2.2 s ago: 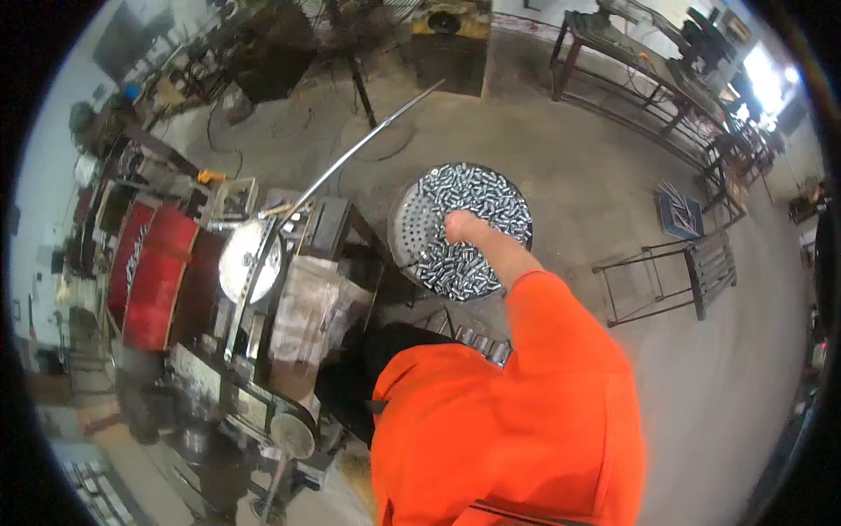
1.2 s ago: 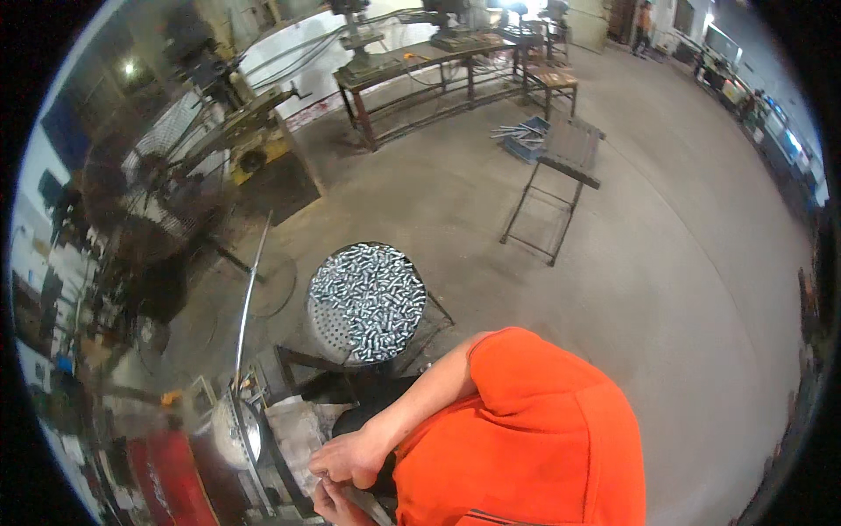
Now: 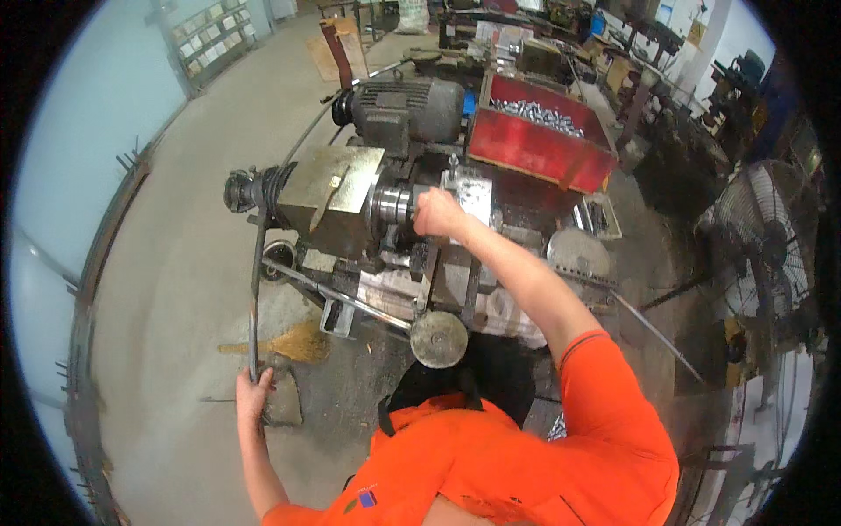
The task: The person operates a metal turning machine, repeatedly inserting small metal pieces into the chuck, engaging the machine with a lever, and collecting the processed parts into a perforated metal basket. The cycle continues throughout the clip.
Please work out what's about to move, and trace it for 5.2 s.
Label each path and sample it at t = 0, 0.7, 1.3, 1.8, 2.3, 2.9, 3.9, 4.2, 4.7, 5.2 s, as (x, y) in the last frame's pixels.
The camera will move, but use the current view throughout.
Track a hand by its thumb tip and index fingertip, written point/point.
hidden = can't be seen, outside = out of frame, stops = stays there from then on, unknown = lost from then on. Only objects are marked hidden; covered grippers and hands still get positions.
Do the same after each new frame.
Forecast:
long curved steel clamping lever: (255, 296) (214, 281) (229, 304) (229, 304) (229, 304) (229, 304) (229, 304) (229, 304) (229, 304) (220, 298)
long steel feed lever with disc: (654, 331) (654, 331) (654, 331) (652, 331) (594, 367) (591, 361) (656, 336) stops
left hand: (268, 372)/(260, 370) (203, 360)/(202, 358) (326, 332)/(316, 325) (314, 316)/(312, 311) (303, 271)/(309, 278) (301, 275)/(302, 280) (342, 315)/(330, 324) (334, 327)/(323, 322) (257, 307)/(250, 297) (219, 332)/(209, 337)
right hand: (423, 220)/(425, 216) (426, 227)/(421, 221) (533, 277)/(527, 255) (651, 338)/(657, 330) (584, 405)/(590, 398) (581, 404)/(586, 396) (565, 379)/(570, 365) (575, 354)/(576, 340) (442, 230)/(437, 217) (419, 223)/(419, 219)

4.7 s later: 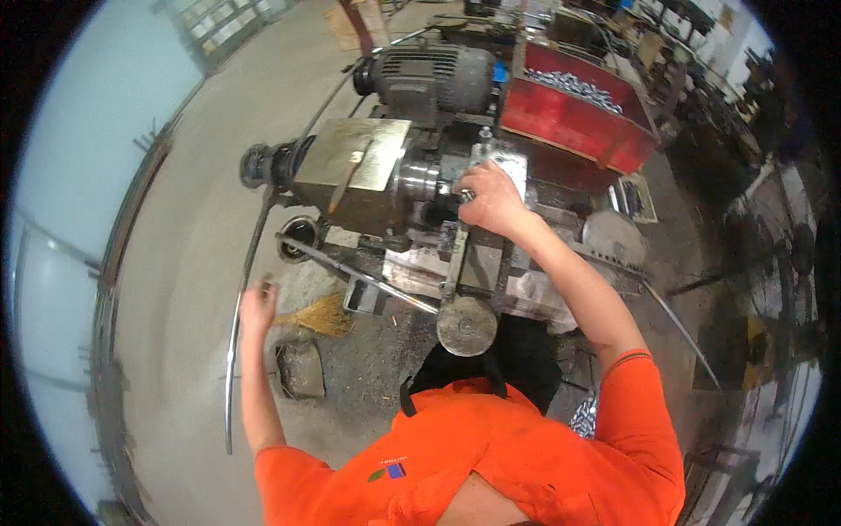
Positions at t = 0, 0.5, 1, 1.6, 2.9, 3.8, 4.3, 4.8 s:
long curved steel clamping lever: (239, 300) (235, 285) (270, 275) (297, 314) (297, 314) (297, 314) (297, 314) (266, 323)
small cylindrical metal piece: hidden hidden hidden hidden hidden (493, 307) (454, 197) (445, 183)
left hand: (275, 289)/(268, 280) (238, 316)/(227, 321) (277, 335)/(266, 336) (332, 285)/(325, 265) (406, 265)/(401, 263) (497, 303)/(485, 310) (309, 277)/(313, 264) (286, 356)/(274, 354)
right hand: (471, 210)/(465, 194) (446, 200)/(445, 196) (441, 202)/(445, 194) (531, 245)/(527, 215) (622, 388)/(625, 389) (507, 337)/(493, 318) (464, 219)/(464, 208) (449, 200)/(444, 194)

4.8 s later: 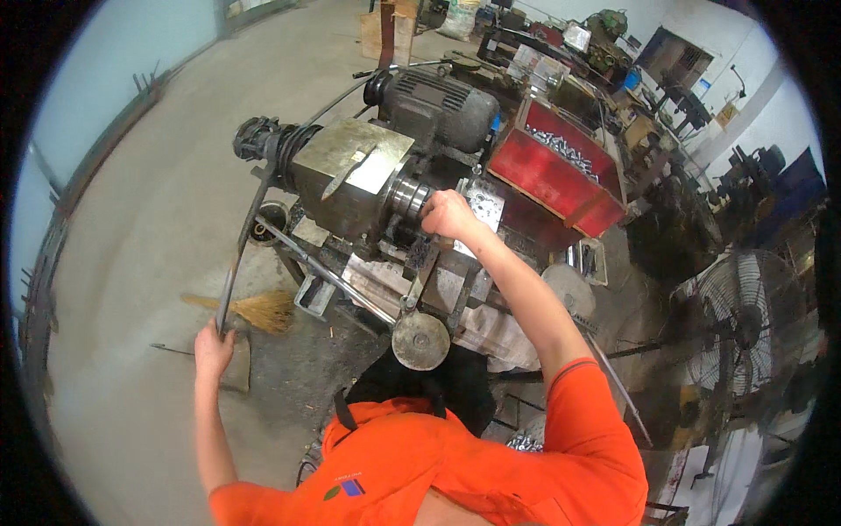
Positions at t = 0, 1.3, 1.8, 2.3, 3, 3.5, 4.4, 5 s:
long curved steel clamping lever: (227, 292) (204, 257) (204, 257) (204, 257) (204, 257) (204, 257) (204, 257) (201, 250)
long steel feed lever with disc: (622, 388) (622, 388) (602, 393) (549, 404) (604, 397) (616, 393) stops
left hand: (231, 334)/(219, 329) (291, 295)/(293, 287) (283, 243)/(281, 249) (295, 242)/(295, 248) (300, 241)/(299, 253) (305, 293)/(289, 288) (246, 264)/(241, 251) (200, 276)/(187, 281)
right hand: (430, 222)/(426, 217) (575, 367)/(580, 352) (600, 410)/(607, 407) (529, 437)/(533, 435) (603, 409)/(616, 399) (540, 415)/(556, 400) (455, 235)/(454, 218) (423, 222)/(428, 214)

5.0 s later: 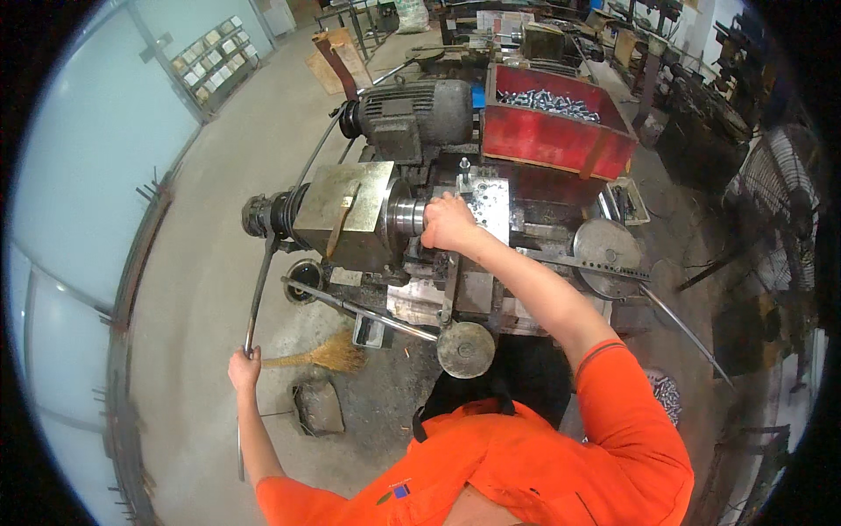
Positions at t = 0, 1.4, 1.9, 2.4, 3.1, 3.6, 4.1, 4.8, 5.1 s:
long curved steel clamping lever: (252, 326) (264, 330) (260, 334) (297, 308) (285, 331) (285, 331) (284, 354) (241, 327) (252, 333)
small cylindrical metal piece: hidden hidden hidden (630, 370) (484, 346) (438, 225) stops
left hand: (259, 348)/(250, 355) (271, 333)/(273, 332) (271, 339)/(271, 339) (303, 330)/(291, 318) (477, 344)/(470, 353) (285, 340)/(286, 327) (302, 388)/(288, 385) (237, 351)/(233, 343) (355, 341)/(345, 336)
right hand: (434, 233)/(437, 223) (660, 391)/(662, 390) (628, 400)/(633, 400) (619, 377)/(623, 369) (491, 376)/(485, 362) (451, 235)/(451, 226) (443, 234)/(437, 226) (461, 239)/(451, 222) (594, 277)/(589, 256)

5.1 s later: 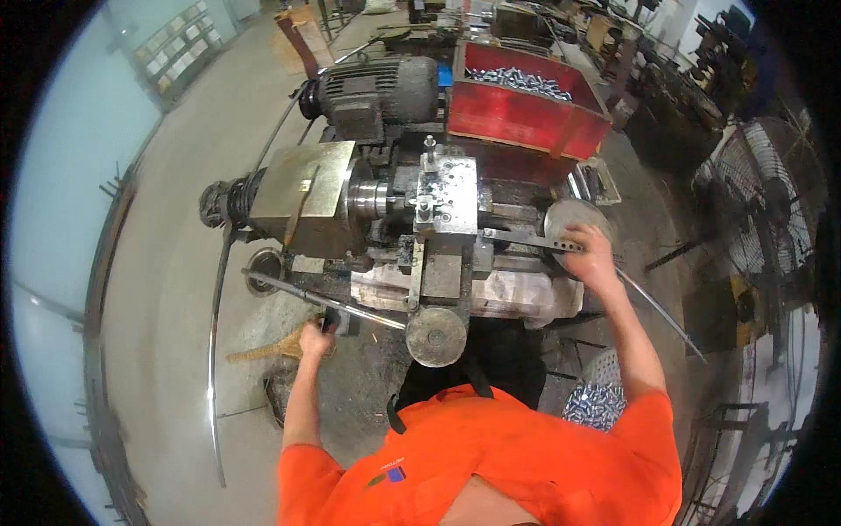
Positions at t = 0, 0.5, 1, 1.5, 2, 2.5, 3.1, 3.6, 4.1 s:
long curved steel clamping lever: (213, 329) (213, 329) (213, 329) (213, 329) (213, 329) (213, 329) (213, 329) (219, 326) (231, 323)
long steel feed lever with disc: (664, 314) (660, 312) (603, 352) (590, 350) (659, 308) stops
small cylindrical metal piece: (397, 201) (397, 201) (397, 201) (397, 201) (397, 201) (397, 201) (397, 201) (388, 200) (379, 201)
left hand: (319, 332)/(308, 328) (298, 315)/(292, 308) (286, 280)/(293, 284) (283, 278)/(288, 287) (285, 279)/(293, 287) (334, 319)/(319, 325) (314, 330)/(306, 325) (219, 358)/(217, 364) (251, 360)/(241, 369)
right hand: (566, 257)/(560, 236) (660, 322)/(666, 314) (597, 391)/(602, 386) (581, 394)/(584, 387) (657, 320)/(673, 303) (581, 363)/(587, 346) (534, 255)/(529, 230) (395, 216)/(398, 207) (389, 215)/(390, 206)

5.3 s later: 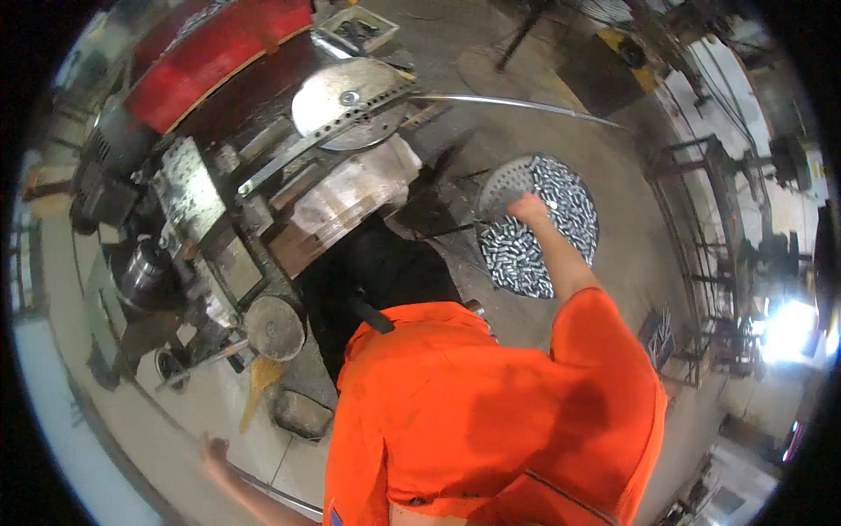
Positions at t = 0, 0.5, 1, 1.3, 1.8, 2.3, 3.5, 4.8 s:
long curved steel clamping lever: (197, 441) (187, 434) (210, 477) stops
long steel feed lever with disc: (523, 104) (523, 104) (523, 104) (523, 104) (523, 104) (523, 104) (523, 104) (454, 202)
steel tool carriage block: (188, 191) (188, 191) (188, 191) (188, 191) (188, 191) (188, 191) (188, 191) (171, 217)
small cylindrical metal piece: hidden hidden (261, 296) (253, 302) (227, 316) (176, 230) (173, 239) (173, 239)
left hand: (203, 433)/(207, 434) (217, 438)/(203, 442) (242, 313)/(270, 313) (247, 326)/(257, 329) (226, 338)/(230, 344) (231, 467)/(222, 469) (231, 383)/(226, 384) (182, 368)/(193, 365)
right hand: (514, 208)/(520, 206) (506, 188)/(507, 185) (291, 318)/(262, 322) (279, 322)/(259, 326) (250, 336)/(234, 334) (182, 244)/(178, 239) (257, 174)/(234, 167) (481, 251)/(478, 235)

